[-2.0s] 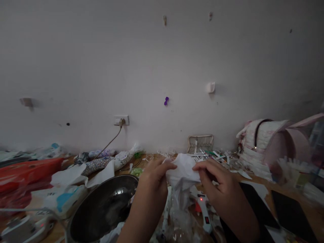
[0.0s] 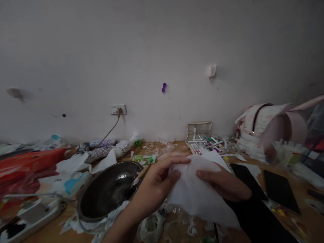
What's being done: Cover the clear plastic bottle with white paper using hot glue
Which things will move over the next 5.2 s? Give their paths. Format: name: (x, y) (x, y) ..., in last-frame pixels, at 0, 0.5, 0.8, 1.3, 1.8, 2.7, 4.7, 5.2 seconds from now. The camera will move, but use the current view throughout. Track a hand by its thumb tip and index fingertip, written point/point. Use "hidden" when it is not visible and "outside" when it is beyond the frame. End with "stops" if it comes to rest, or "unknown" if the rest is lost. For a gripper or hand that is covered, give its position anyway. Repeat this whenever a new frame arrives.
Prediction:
clear plastic bottle with green end: (177, 215) (177, 215) (177, 215) (177, 215) (179, 198) (177, 197) hidden (186, 200)
white tissue sheet: (197, 189) (184, 191) (181, 194) (181, 195) (180, 197) (179, 197) hidden (185, 211)
left hand: (181, 171)/(191, 162) (168, 190)/(175, 172) (163, 191)/(172, 179) (164, 196)/(172, 178) (165, 199)/(171, 183) (176, 187)/(168, 177) unknown
right hand: (196, 171)/(185, 163) (193, 174)/(196, 170) (193, 177)/(191, 173) (194, 181)/(187, 180) (194, 185)/(187, 185) (186, 186)/(181, 177) unknown

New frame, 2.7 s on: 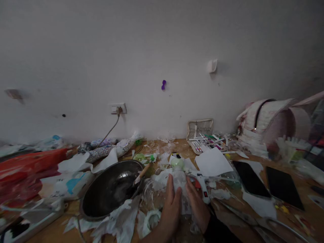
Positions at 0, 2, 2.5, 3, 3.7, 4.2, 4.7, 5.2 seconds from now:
clear plastic bottle with green end: (180, 197) hidden (187, 200) (190, 202) (181, 194) (183, 194) (186, 201) (183, 199)
white tissue sheet: (181, 196) hidden (188, 210) (190, 210) (187, 204) (189, 203) (188, 213) (193, 222)

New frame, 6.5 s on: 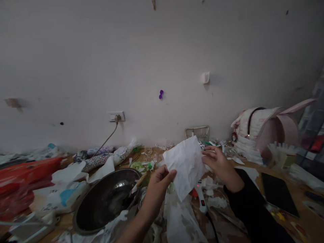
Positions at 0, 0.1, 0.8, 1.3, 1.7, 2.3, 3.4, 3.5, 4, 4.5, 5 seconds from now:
white tissue sheet: (185, 167) (182, 168) (180, 188) (177, 172) (177, 170) (177, 170) (183, 180) (184, 182) (180, 187) (183, 198) (190, 199)
left hand: (179, 170)/(177, 174) (177, 170)/(172, 177) (186, 189)/(171, 189) (174, 180)/(169, 181) (168, 181)/(180, 182) (165, 181)/(171, 161) (170, 174)/(166, 161) (168, 171)/(163, 159) (169, 196)/(170, 168) (176, 179)/(181, 188) (169, 176)/(172, 189)
right hand: (202, 157)/(202, 152) (199, 159)/(202, 154) (181, 182)/(184, 185) (188, 177)/(191, 179) (188, 181)/(189, 181) (190, 182)/(177, 176) (186, 182)/(185, 171) (191, 190)/(185, 172) (193, 171)/(195, 170) (186, 177)/(181, 179) (189, 172)/(190, 176)

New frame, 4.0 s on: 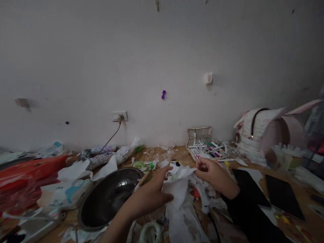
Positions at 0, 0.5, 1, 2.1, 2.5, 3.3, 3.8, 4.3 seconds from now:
white tissue sheet: (182, 188) (185, 199) (192, 200) (213, 197) (212, 189) (212, 189) hidden hidden
white tissue sheet: hidden hidden hidden (158, 165) (154, 171) (157, 186) (176, 188) (182, 188)
left hand: (171, 196)/(173, 168) (178, 179)/(183, 189) (171, 176)/(174, 189) (150, 156)/(148, 159) (142, 153)/(146, 157) (152, 159)/(153, 168) (167, 162)/(168, 166) (165, 180)/(165, 172)
right hand: (195, 172)/(197, 171) (188, 178)/(184, 179) (191, 172)/(192, 177) (207, 174)/(207, 178) (225, 157)/(221, 156) unknown

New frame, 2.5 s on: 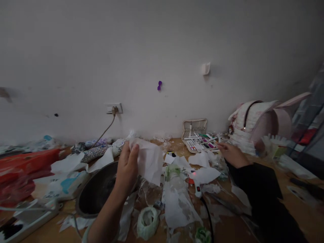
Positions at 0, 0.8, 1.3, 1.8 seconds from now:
white tissue sheet: (150, 161) (154, 174) (171, 176) (178, 176)
left hand: (137, 144)/(142, 147) (148, 150)/(149, 158) (163, 152)/(164, 156) (161, 170)/(161, 161)

